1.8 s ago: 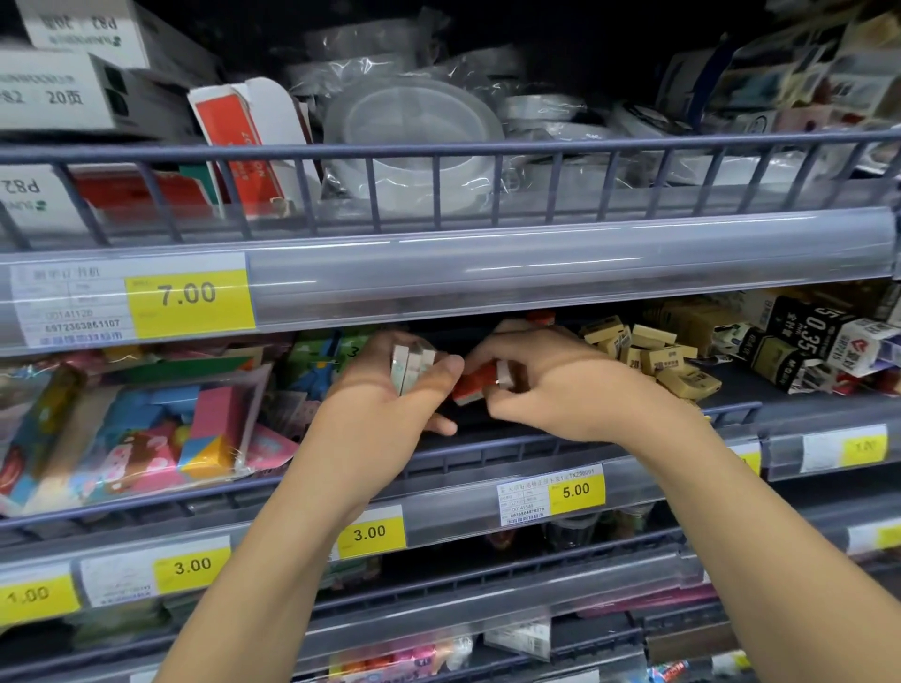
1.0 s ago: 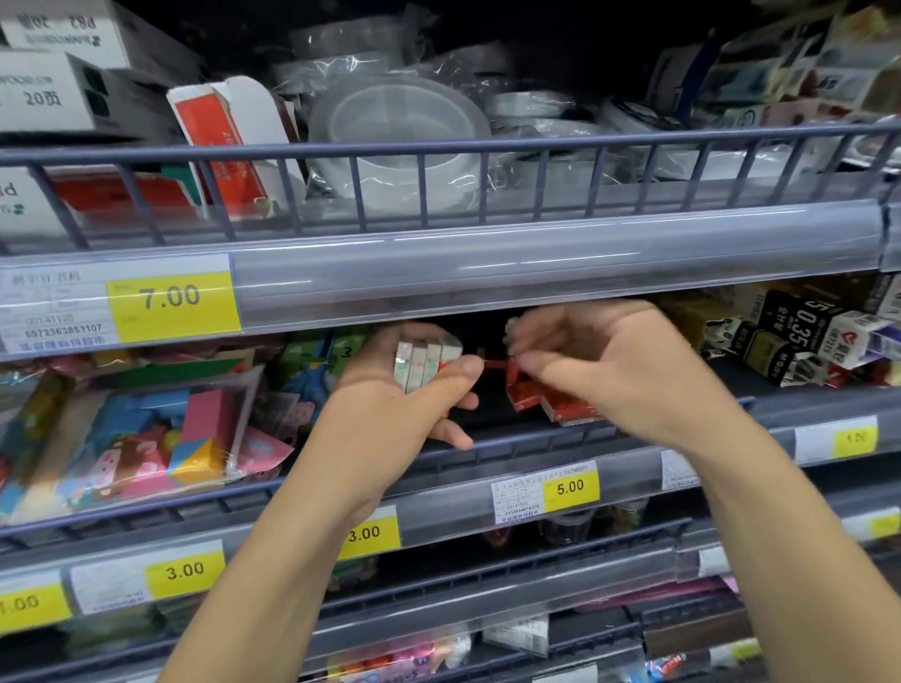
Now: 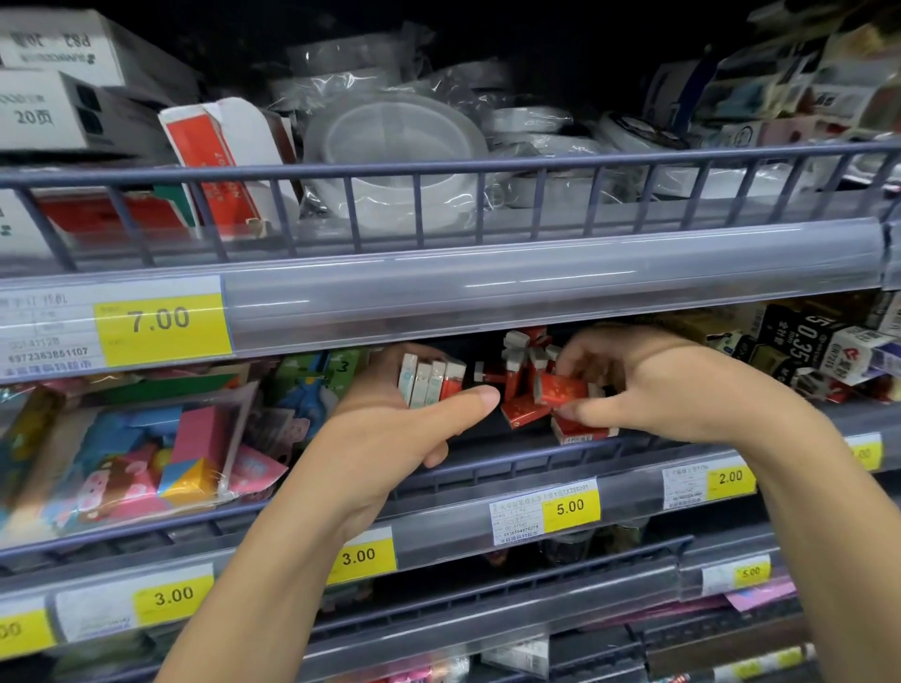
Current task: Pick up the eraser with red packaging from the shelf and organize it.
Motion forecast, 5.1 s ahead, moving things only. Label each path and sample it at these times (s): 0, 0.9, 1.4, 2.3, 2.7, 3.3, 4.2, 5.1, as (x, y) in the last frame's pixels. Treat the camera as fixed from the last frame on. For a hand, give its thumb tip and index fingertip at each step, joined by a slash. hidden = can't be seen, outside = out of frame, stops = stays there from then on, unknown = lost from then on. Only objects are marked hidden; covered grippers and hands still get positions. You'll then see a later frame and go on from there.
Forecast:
red-sleeved eraser: (452, 380) (455, 376) (457, 374) (418, 365) (295, 519) hidden hidden hidden
red-sleeved eraser: (562, 390) (443, 403) (431, 395) (386, 400) (253, 573) outside hidden hidden
red-sleeved eraser: hidden hidden (568, 388) (556, 382) (474, 543) outside outside outside
white and teal eraser: (407, 377) (422, 381) (408, 380) (361, 384) (227, 549) hidden hidden hidden
left hand: (491, 394)/(456, 383) (501, 407)/(474, 405) (469, 404)/(459, 389) (437, 403)/(426, 385) (320, 556)/(315, 515) outside unknown
right hand: (558, 411)/(552, 381) (477, 417)/(429, 374) (566, 392)/(563, 367) (572, 377)/(552, 354) (473, 527)/(454, 488) outside outside outside

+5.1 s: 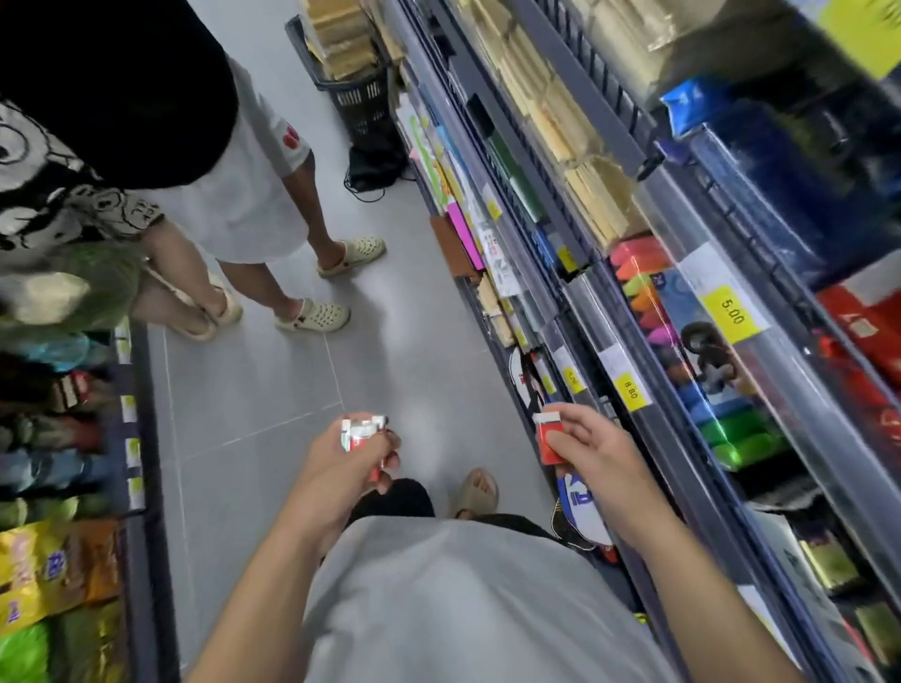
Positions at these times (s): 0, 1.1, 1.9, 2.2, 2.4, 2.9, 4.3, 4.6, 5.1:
red-sleeved eraser: (362, 438) outside outside outside outside outside outside outside outside
red-sleeved eraser: (549, 437) hidden outside outside outside hidden hidden hidden hidden
left hand: (394, 442)/(387, 426) outside unknown

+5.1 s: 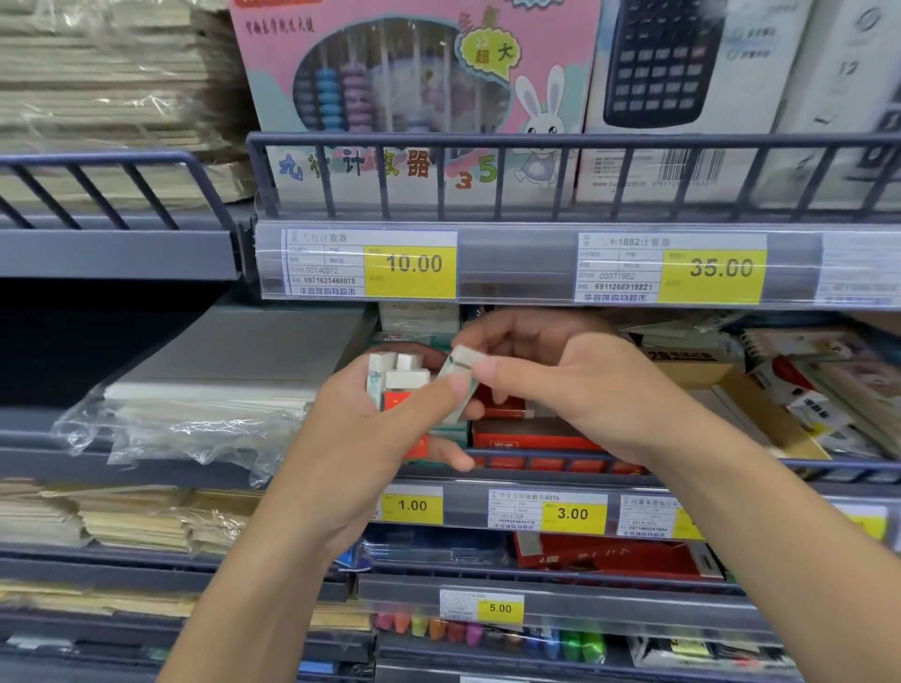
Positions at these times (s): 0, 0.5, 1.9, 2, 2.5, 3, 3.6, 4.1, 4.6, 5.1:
red-sleeved eraser: (404, 394) (306, 386) (323, 406) (333, 410) (314, 400) (274, 408) (301, 407) (318, 411) (334, 415) (331, 397)
white and teal eraser: (459, 380) (472, 347) hidden hidden hidden hidden hidden hidden hidden hidden
white and teal eraser: (407, 362) (301, 357) (340, 370) (352, 376) (373, 364) (387, 352) (388, 380) hidden hidden hidden
white and teal eraser: (377, 377) (275, 376) (298, 385) (310, 388) (289, 384) (259, 395) (277, 413) (333, 406) (378, 359) (405, 364)
left hand: (464, 379)/(459, 372) (359, 368)/(346, 364) (372, 416)/(375, 383) (379, 419)/(384, 394) (367, 376)/(376, 386) (341, 384)/(305, 396) (336, 414)/(338, 408) (367, 425)/(361, 396) (370, 400)/(379, 405) (377, 371)/(389, 386)
right hand: (479, 369)/(462, 358) (470, 352)/(478, 364) (392, 356)/(379, 346) (372, 369)/(352, 351) (399, 369)/(393, 358) (399, 357)/(394, 350) (377, 400)/(375, 395) (322, 418)/(314, 400) (387, 324)/(416, 370) (406, 363)/(395, 344)

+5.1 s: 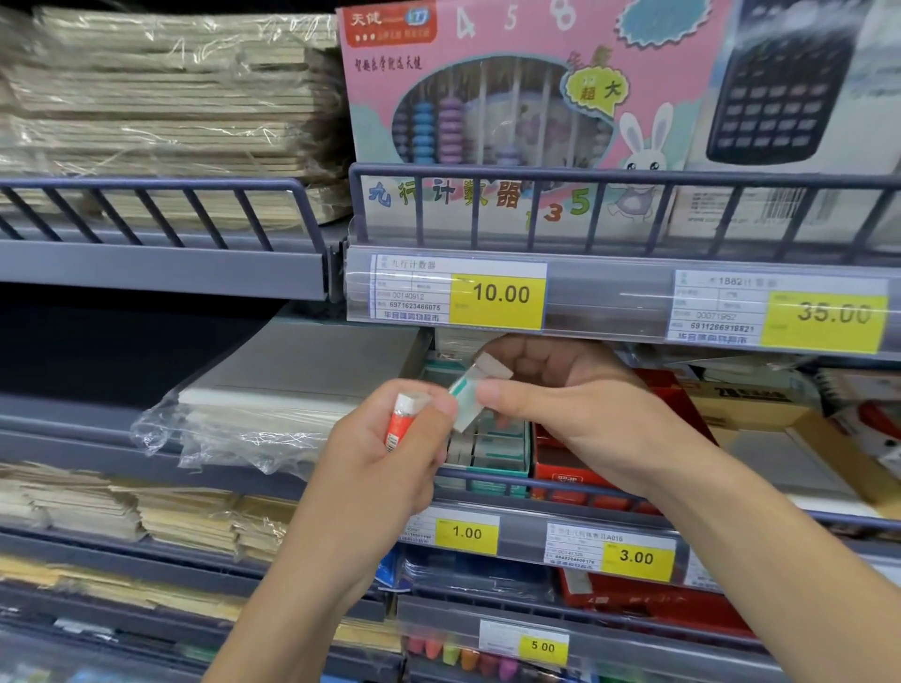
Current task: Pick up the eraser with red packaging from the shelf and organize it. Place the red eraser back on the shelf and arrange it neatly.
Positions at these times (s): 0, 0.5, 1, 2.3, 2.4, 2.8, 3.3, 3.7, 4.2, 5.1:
red-sleeved eraser: (403, 420) (367, 407) (364, 405) (473, 409) (521, 397) (647, 434) (628, 431) (620, 436) (624, 449) hidden
white and teal eraser: (476, 390) (504, 395) (496, 414) hidden hidden hidden hidden hidden hidden hidden
left hand: (449, 397)/(459, 412) (404, 394)/(417, 402) (401, 389)/(416, 399) (441, 365)/(491, 381) (486, 387)/(498, 384) (584, 486)/(578, 464) (578, 481)/(574, 466) (578, 485)/(575, 468) (496, 512)/(508, 490) outside
right hand: (477, 390)/(466, 370) (491, 386)/(483, 386) (479, 417)/(488, 422) (476, 431)/(473, 392) (531, 408)/(518, 385) (644, 406)/(623, 408) (611, 433)/(604, 412) (609, 448)/(604, 430) (637, 526)/(620, 490) outside

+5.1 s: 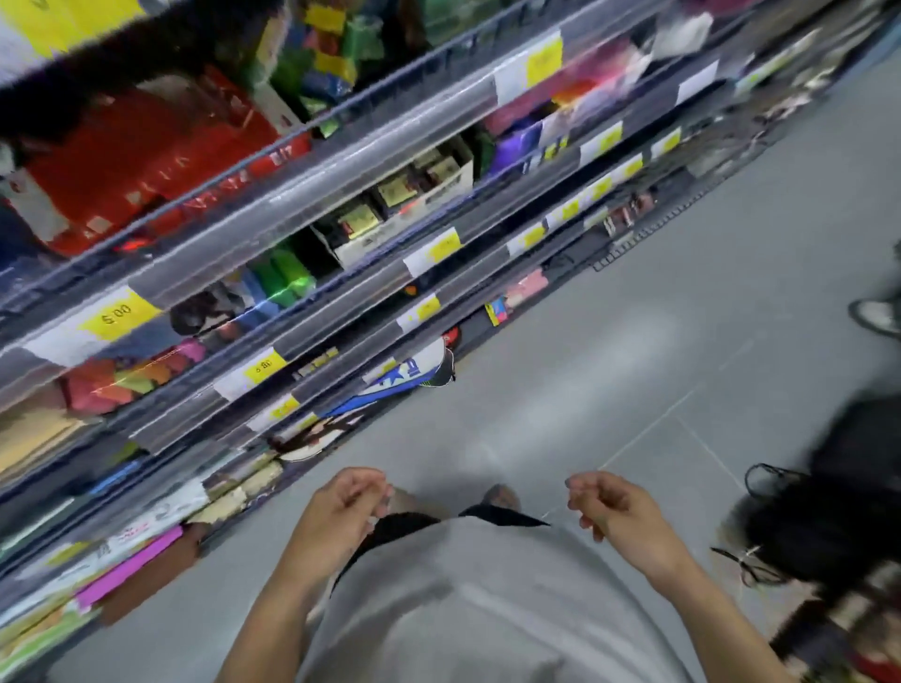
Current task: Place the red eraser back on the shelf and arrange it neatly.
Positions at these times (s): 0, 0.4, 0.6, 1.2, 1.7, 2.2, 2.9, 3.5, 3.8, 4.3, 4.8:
left hand: (378, 488)/(388, 485) (495, 422)/(501, 420) (548, 373)/(551, 371) (734, 194)/(737, 197) (810, 124)/(810, 125) outside outside outside outside outside outside
right hand: (580, 499)/(568, 491) (670, 423)/(663, 415) (721, 386)/(714, 374) (859, 314)/(850, 306) outside outside outside outside outside outside outside

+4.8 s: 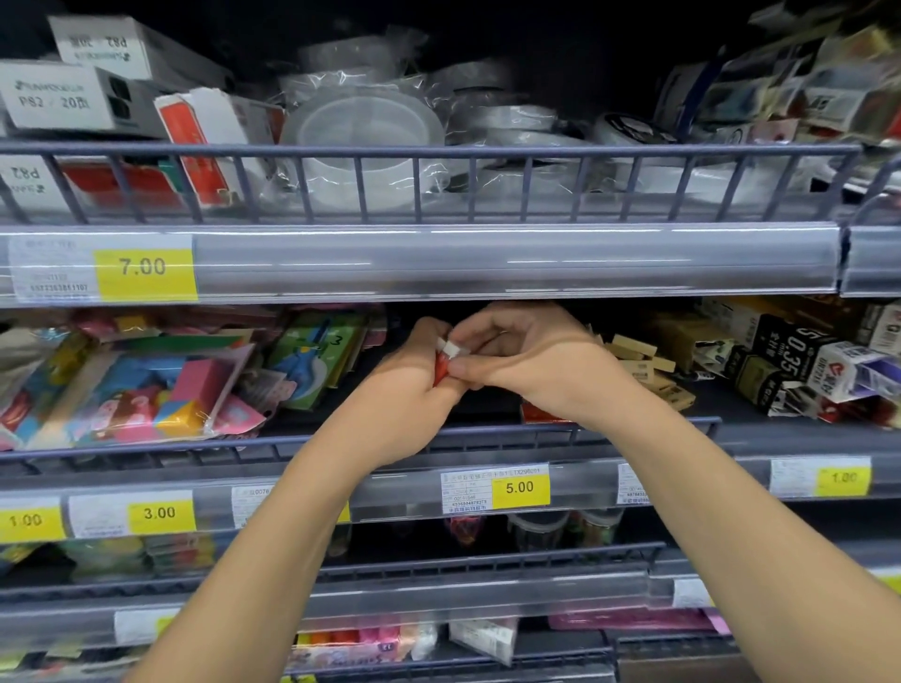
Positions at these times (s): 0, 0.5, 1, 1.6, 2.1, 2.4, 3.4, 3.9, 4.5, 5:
red-sleeved eraser: (441, 363) (425, 354) (427, 351) (432, 362) (431, 353) (435, 351) (426, 347) (411, 344) (409, 341) (415, 346)
red-sleeved eraser: (450, 356) (433, 358) (434, 358) (438, 365) (434, 365) (435, 366) hidden hidden hidden hidden
red-sleeved eraser: (514, 363) (514, 364) (451, 359) (451, 371) (448, 368) (452, 373) hidden hidden hidden hidden
red-sleeved eraser: hidden (541, 394) (541, 394) (541, 394) (542, 404) (507, 357) (444, 367) (434, 351) (434, 349) (429, 356)
red-sleeved eraser: (541, 413) (541, 413) (541, 413) (541, 413) (541, 413) (541, 413) (544, 394) (540, 394) (479, 366) (456, 379)
left hand: (464, 369)/(460, 352) (474, 360)/(457, 342) (492, 367)/(463, 339) (463, 383)/(469, 360) (464, 378)/(460, 340) (476, 389)/(469, 346) (467, 381)/(464, 339) (462, 369)/(451, 333) (484, 364)/(452, 336) (469, 385)/(453, 347)
right hand: (449, 370)/(449, 342) (516, 355)/(494, 345) (457, 356)/(452, 337) (547, 404)/(541, 390) (546, 418)/(541, 398) (507, 377)/(494, 348) (543, 391)/(535, 380) (531, 403)/(526, 382) (483, 378)/(456, 355) (457, 377)/(428, 362)

